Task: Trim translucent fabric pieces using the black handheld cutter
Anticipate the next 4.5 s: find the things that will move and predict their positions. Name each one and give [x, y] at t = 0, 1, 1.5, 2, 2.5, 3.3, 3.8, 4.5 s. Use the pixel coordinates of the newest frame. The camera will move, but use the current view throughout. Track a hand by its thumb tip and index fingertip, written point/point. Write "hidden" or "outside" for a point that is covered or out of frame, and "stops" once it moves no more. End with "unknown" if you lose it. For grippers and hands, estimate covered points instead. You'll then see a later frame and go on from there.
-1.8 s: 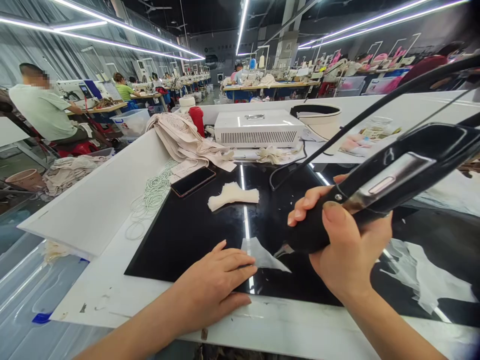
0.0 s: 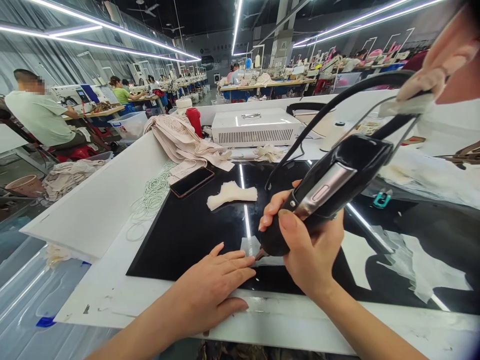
black handheld cutter: [324, 195] [334, 202] [329, 197] [336, 185] [339, 184] [341, 190] [334, 197] [321, 204]
translucent fabric piece: [253, 249] [253, 250] [254, 250] [258, 244] [258, 246] [255, 249] [251, 257] [249, 261]
left hand: [244, 308]/[256, 276] [243, 309]/[256, 276] [243, 283]/[254, 265] [249, 264]/[264, 254] [248, 276]/[264, 254] [248, 280]/[264, 257] [250, 283]/[268, 260] [251, 285]/[268, 262]
right hand: [277, 207]/[296, 194] [279, 217]/[301, 201] [280, 208]/[300, 197] [289, 196]/[308, 188] [295, 197]/[313, 185] [292, 202]/[306, 188] [285, 210]/[300, 190] [277, 217]/[290, 198]

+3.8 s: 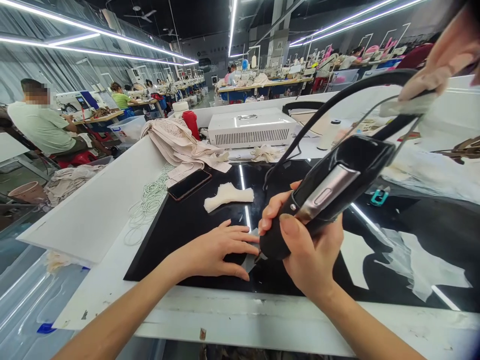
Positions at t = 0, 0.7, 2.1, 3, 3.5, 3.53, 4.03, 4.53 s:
black handheld cutter: [326, 197] [313, 205] [381, 193] [410, 184] [404, 185] [405, 185] [404, 184] [424, 158]
translucent fabric piece: [251, 259] [248, 263] [262, 256] [271, 254] [273, 252] [273, 252] [271, 252] [259, 259]
left hand: [249, 285]/[267, 262] [250, 287]/[267, 264] [260, 272]/[273, 265] [257, 270]/[272, 264] [268, 264]/[278, 255] [271, 264]/[280, 254] [268, 253]/[277, 244] [251, 243]/[251, 247]
right hand: [278, 211]/[294, 190] [270, 219]/[284, 198] [307, 203]/[326, 196] [322, 190]/[344, 194] [322, 193]/[341, 193] [321, 193]/[340, 193] [319, 192]/[339, 194] [341, 229]/[378, 218]

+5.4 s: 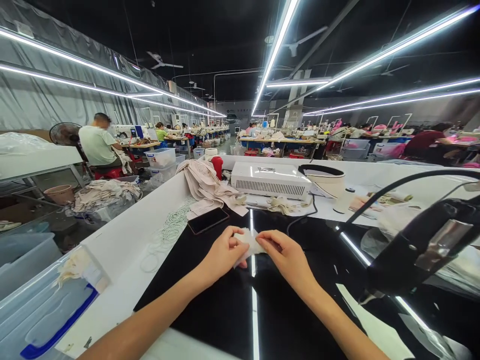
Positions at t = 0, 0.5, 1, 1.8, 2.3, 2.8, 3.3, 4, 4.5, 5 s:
left hand: [249, 243]/[245, 237] [240, 238]/[238, 239] [238, 235]/[238, 238] [267, 303]/[274, 314] [331, 354]/outside outside outside [283, 328]/[288, 308] [236, 352]/outside [245, 343]/outside
right hand: [258, 236]/[255, 242] [248, 237]/[252, 234] [250, 257]/[245, 264] outside [392, 358]/outside [406, 354]/outside [414, 257]/[416, 265] outside outside outside

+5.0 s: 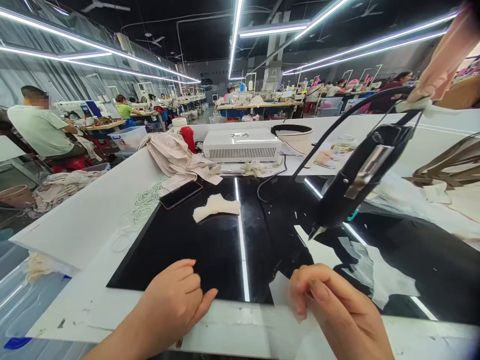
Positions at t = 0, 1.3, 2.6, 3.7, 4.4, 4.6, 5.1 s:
translucent fabric piece: [285, 300] [243, 290] [247, 288] [244, 253] [239, 248] stops
left hand: [213, 289]/[197, 309] [240, 273]/[232, 274] [250, 261]/[241, 272] [232, 258]/[228, 269] [227, 257]/[227, 253] [224, 256]/[226, 253] [223, 255]/[224, 252]
right hand: [311, 276]/[298, 301] [260, 276]/[256, 281] [251, 271]/[248, 284] [269, 266]/[260, 266] [382, 290]/[373, 285] [383, 298]/[377, 294] [381, 304]/[363, 297]

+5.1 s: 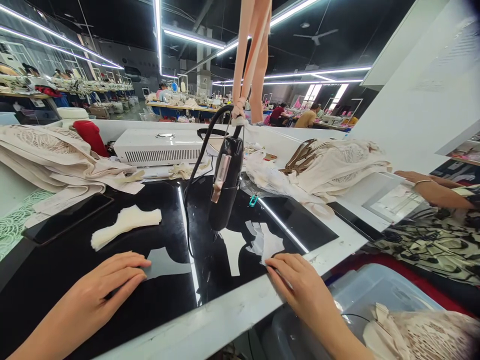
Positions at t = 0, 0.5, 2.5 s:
translucent fabric piece: [163, 264] [150, 267] [150, 267]
left hand: [140, 282]/[145, 276] [214, 292]/[219, 302] [256, 261]/[259, 272]
right hand: [270, 266]/[262, 265] [272, 262]/[265, 267] [300, 212]/[300, 216]

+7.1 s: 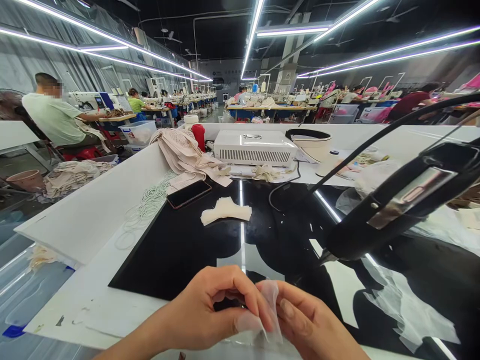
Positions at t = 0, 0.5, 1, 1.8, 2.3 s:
translucent fabric piece: [251, 260] [252, 262] [259, 272] [252, 266] [250, 269]
translucent fabric piece: [264, 312] [275, 298] [267, 286] [255, 269] [252, 273]
left hand: [265, 326]/[256, 327] [238, 279]/[245, 277] [270, 276]/[264, 287] [242, 262]/[239, 271] [242, 266]/[236, 278]
right hand: [278, 291]/[255, 302] [276, 276]/[278, 302] [270, 263]/[269, 273] [266, 262]/[256, 262] [263, 270]/[256, 267]

